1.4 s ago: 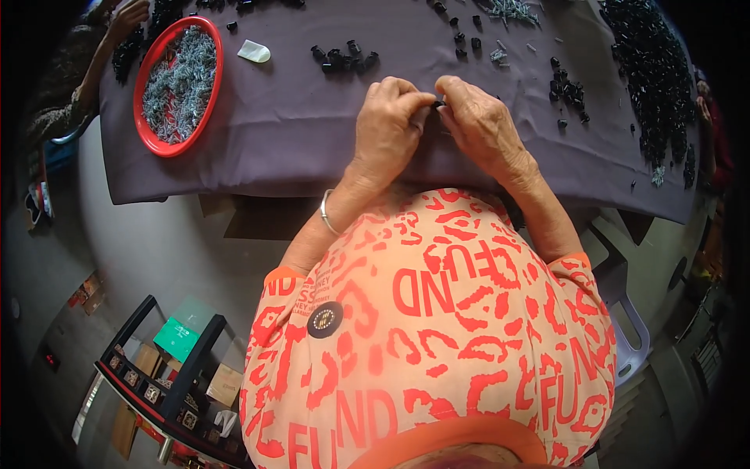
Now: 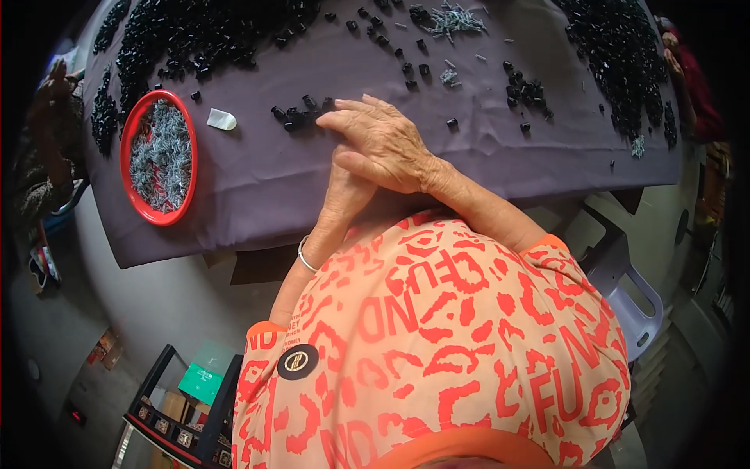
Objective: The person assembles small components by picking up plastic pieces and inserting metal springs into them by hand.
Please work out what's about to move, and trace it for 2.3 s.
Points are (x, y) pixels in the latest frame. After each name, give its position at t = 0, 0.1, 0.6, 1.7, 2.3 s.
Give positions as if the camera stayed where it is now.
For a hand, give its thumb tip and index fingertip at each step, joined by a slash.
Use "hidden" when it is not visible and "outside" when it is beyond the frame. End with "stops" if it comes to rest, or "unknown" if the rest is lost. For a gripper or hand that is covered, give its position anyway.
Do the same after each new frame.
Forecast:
small metal spring: hidden hidden (407, 165) (459, 120) (459, 116)
left hand: (386, 149)/(381, 136) (385, 149)/(381, 139) (293, 115)/(286, 97) (397, 172)/(399, 156) (436, 124)/(440, 110)
right hand: (336, 162)/(324, 120) (346, 156)/(332, 115) (445, 124)/(446, 116) (464, 121)/(463, 113) (464, 117)/(465, 112)

